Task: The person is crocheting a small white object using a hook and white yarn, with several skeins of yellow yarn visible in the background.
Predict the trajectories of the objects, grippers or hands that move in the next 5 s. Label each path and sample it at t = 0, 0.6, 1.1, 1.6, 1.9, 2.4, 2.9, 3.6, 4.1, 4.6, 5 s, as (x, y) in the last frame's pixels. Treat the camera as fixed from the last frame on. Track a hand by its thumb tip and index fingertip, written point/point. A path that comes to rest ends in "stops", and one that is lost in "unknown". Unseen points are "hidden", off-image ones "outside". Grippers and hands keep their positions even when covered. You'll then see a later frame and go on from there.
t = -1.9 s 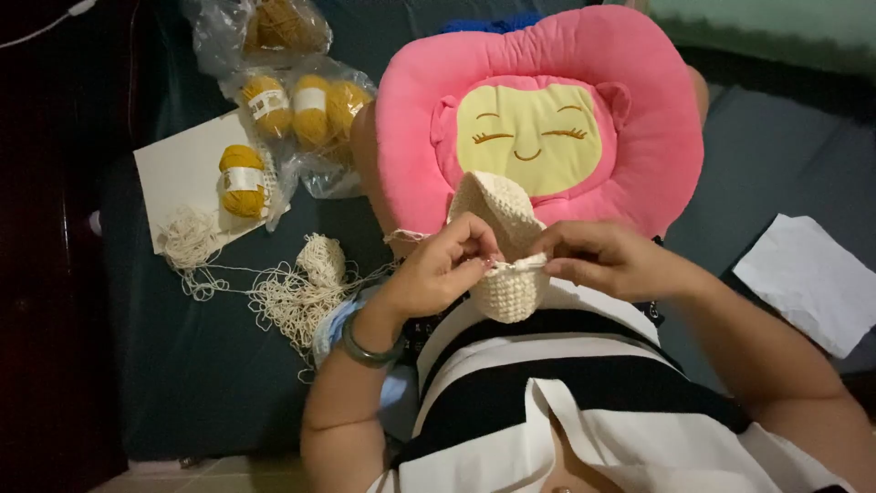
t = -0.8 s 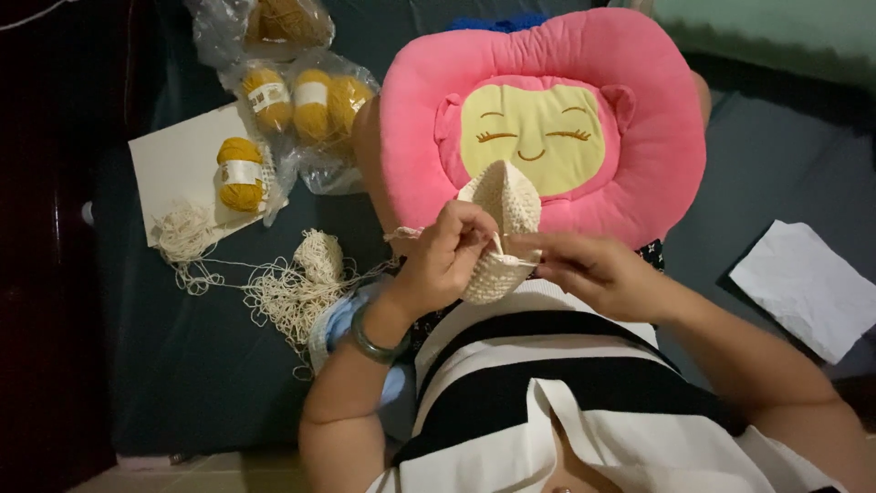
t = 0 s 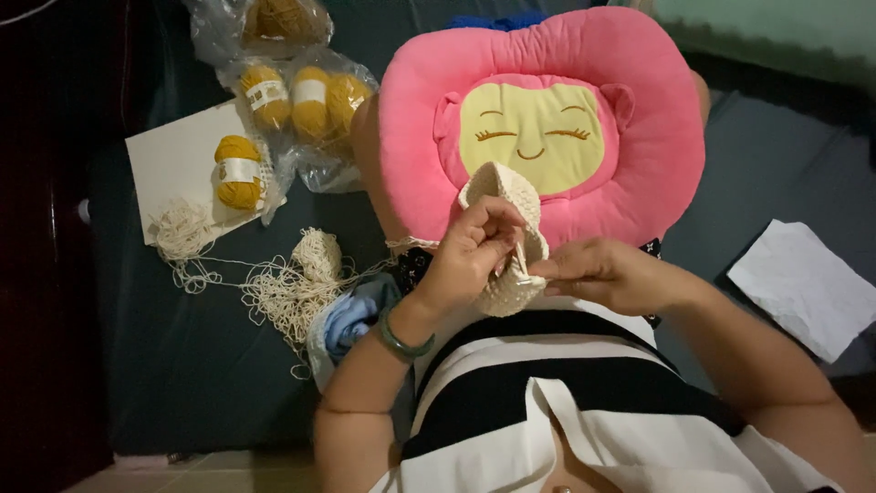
metal crochet hook: (534, 281) (540, 268) (551, 255) (536, 257) (535, 253) (535, 250) (541, 249) (539, 255) (530, 248) (550, 241) (548, 242)
left hand: (515, 236)/(521, 221) (499, 257)/(523, 250) (539, 266)/(539, 240) (528, 269)/(541, 245) (527, 266)/(541, 236) (527, 264)/(536, 234) (526, 261)/(535, 237) (524, 236)/(520, 241) (517, 230)/(517, 233) (532, 260)/(526, 218) (535, 254)/(534, 224)
right hand: (548, 293)/(518, 279) (558, 278)/(533, 269) (567, 259)/(552, 237) (582, 269)/(548, 260) (578, 262)/(537, 248) (596, 248)/(546, 250) (595, 256)/(550, 249) (580, 260)/(543, 256) (583, 256)/(540, 250) (568, 253)/(537, 233) (566, 256)/(536, 222)

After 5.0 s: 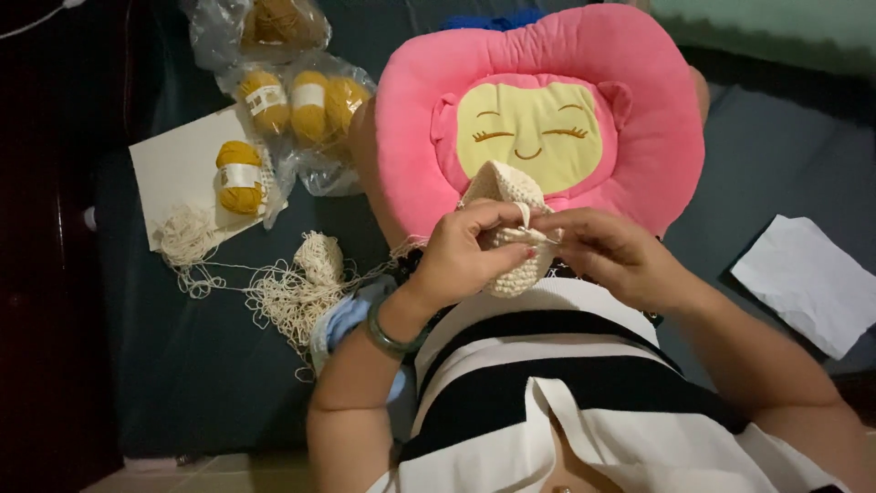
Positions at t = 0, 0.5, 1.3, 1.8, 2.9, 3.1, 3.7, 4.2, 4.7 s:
white crocheted piece: (511, 230) (512, 229) (528, 223) (534, 216) (522, 224) (520, 226) (524, 235) stops
metal crochet hook: (545, 241) (538, 237) (549, 253) (570, 235) (575, 241) (559, 236) (586, 247) (553, 245) (577, 254)
left hand: (533, 254)/(531, 223) (528, 256)/(531, 223) (540, 255)/(547, 236) (562, 236)/(550, 228) (562, 253)/(556, 219) (559, 259)/(558, 229) (557, 263)/(561, 220) (552, 267)/(562, 216) (551, 275)/(555, 217)
right hand: (563, 255)/(533, 221) (576, 256)/(541, 231) (637, 271)/(562, 255) (581, 255)/(569, 228) (589, 240)/(557, 221) (585, 247)/(556, 227) (593, 251)/(570, 227) (606, 261)/(556, 241) (584, 257)/(570, 237)

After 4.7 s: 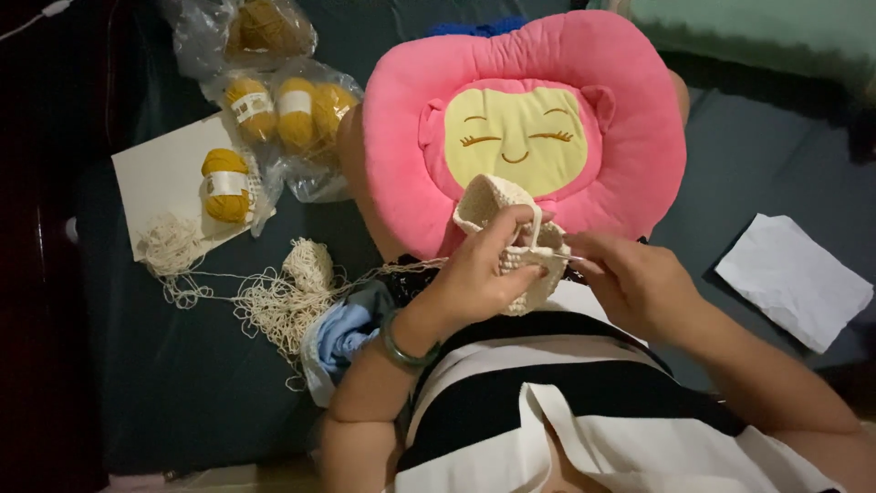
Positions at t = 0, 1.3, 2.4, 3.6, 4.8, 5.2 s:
metal crochet hook: (567, 256) (570, 250) (581, 256) (584, 273) (593, 268) (586, 249)
left hand: (542, 277)/(544, 220) (563, 261)/(544, 208) (556, 274)/(532, 264) (542, 287)/(548, 282) (557, 289)/(563, 279) (558, 264)/(576, 234)
right hand: (573, 259)/(560, 239) (576, 257)/(560, 233) (606, 259)/(601, 255) (632, 275)/(605, 270) (616, 279)/(596, 258) (601, 260)/(571, 239)

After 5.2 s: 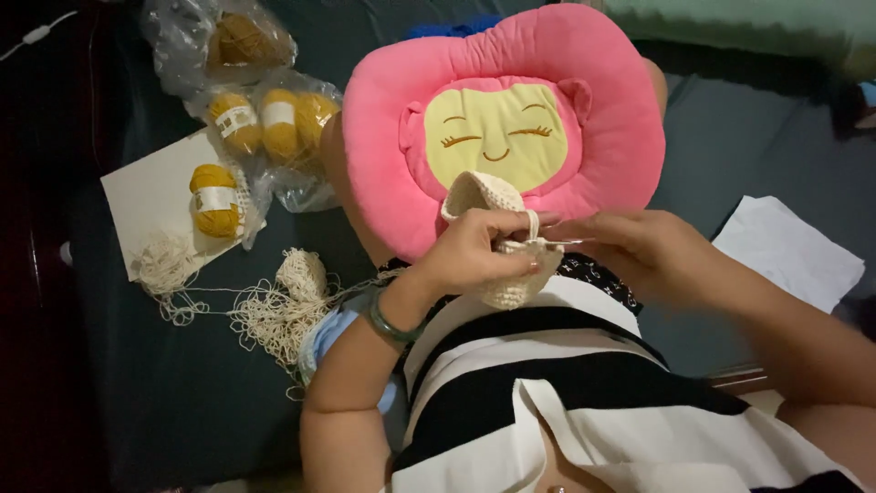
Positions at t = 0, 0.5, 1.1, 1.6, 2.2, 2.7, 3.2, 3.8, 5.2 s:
white crocheted piece: (504, 240) (505, 240) (503, 228) (477, 193) (493, 229) (494, 239) (494, 229) (496, 239) (503, 246)
metal crochet hook: (567, 242) (554, 233) (533, 244) (559, 211) (569, 232) (536, 234) (536, 237) (560, 246) (546, 238)
left hand: (540, 259)/(556, 228) (537, 269)/(541, 228) (522, 251)/(528, 238) (539, 215)/(531, 199) (517, 245)/(524, 226) (499, 253)/(518, 247) (526, 250)/(523, 235) (543, 267)/(535, 203) (529, 280)/(542, 242)
right hand: (583, 252)/(552, 234) (574, 238)/(542, 229) (627, 252)/(556, 246) (558, 219)/(541, 200) (597, 237)/(572, 240) (559, 240)/(520, 223) (569, 248)/(535, 231) (567, 246)/(560, 236) (581, 248)/(541, 232)

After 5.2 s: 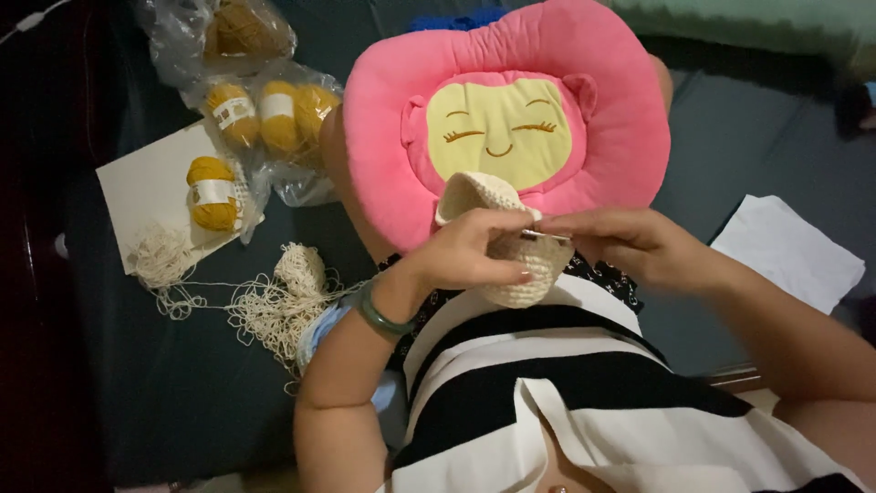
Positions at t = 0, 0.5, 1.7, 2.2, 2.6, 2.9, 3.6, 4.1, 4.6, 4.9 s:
white crocheted piece: (506, 244) (489, 236) (444, 168) (462, 192) (471, 202) (477, 196) (485, 231) (481, 235) (496, 238) (492, 236)
metal crochet hook: (550, 236) (525, 221) (528, 177) (520, 198) (506, 215) (537, 210) (539, 234) (563, 259) (541, 227) (527, 220)
left hand: (533, 279)/(546, 240) (509, 249)/(513, 208) (510, 186)/(505, 166) (501, 221)/(513, 191) (500, 234)/(508, 217) (522, 220)/(516, 178) (514, 267)/(505, 243) (500, 283)/(492, 269) (510, 260)/(515, 234) (505, 252)/(518, 213)
right hand: (585, 246)/(545, 230) (556, 226)/(513, 212) (524, 183)/(513, 164) (571, 208)/(528, 194) (553, 225)/(515, 213) (560, 228)/(532, 197) (573, 232)/(563, 241) (595, 250)/(590, 257) (564, 232)/(528, 219) (552, 217)/(516, 207)

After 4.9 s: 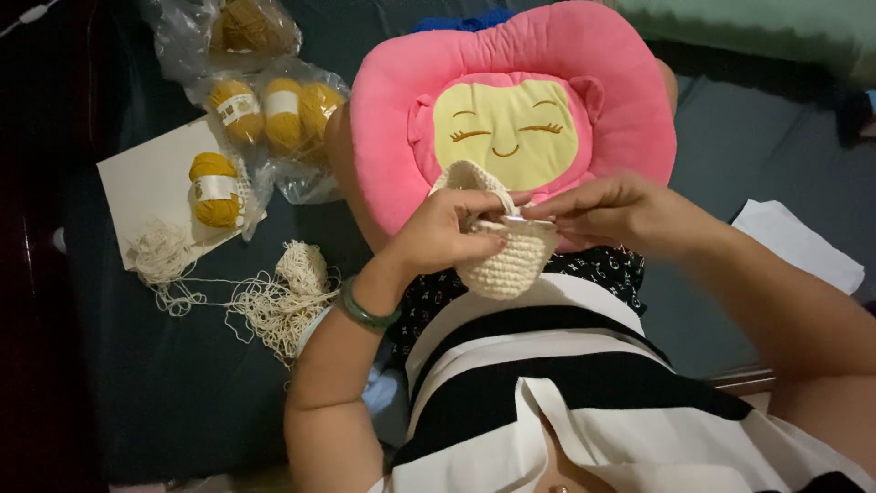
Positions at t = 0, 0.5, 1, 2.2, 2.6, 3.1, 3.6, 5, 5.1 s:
white crocheted piece: (498, 236) (485, 207) (501, 186) (508, 198) (513, 196) (518, 219) (506, 212) (466, 179) (471, 179)
metal crochet hook: (534, 220) (515, 190) (531, 203) (543, 216) (579, 215) (584, 228) (580, 243) (543, 201) (557, 193)
left hand: (511, 251)/(524, 213) (483, 212)/(510, 184) (521, 213)/(532, 159) (537, 230)/(546, 210) (557, 227)/(559, 182) (565, 253)/(556, 183) (545, 262)/(583, 232) (534, 210)/(547, 198) (523, 197)/(536, 168)
right hand: (559, 218)/(523, 207) (549, 193)/(513, 182) (630, 212)/(556, 204) (601, 235)/(561, 209) (588, 224)/(575, 194) (625, 231)/(597, 227) (620, 241)/(603, 240) (583, 218)/(544, 203) (571, 205)/(551, 182)

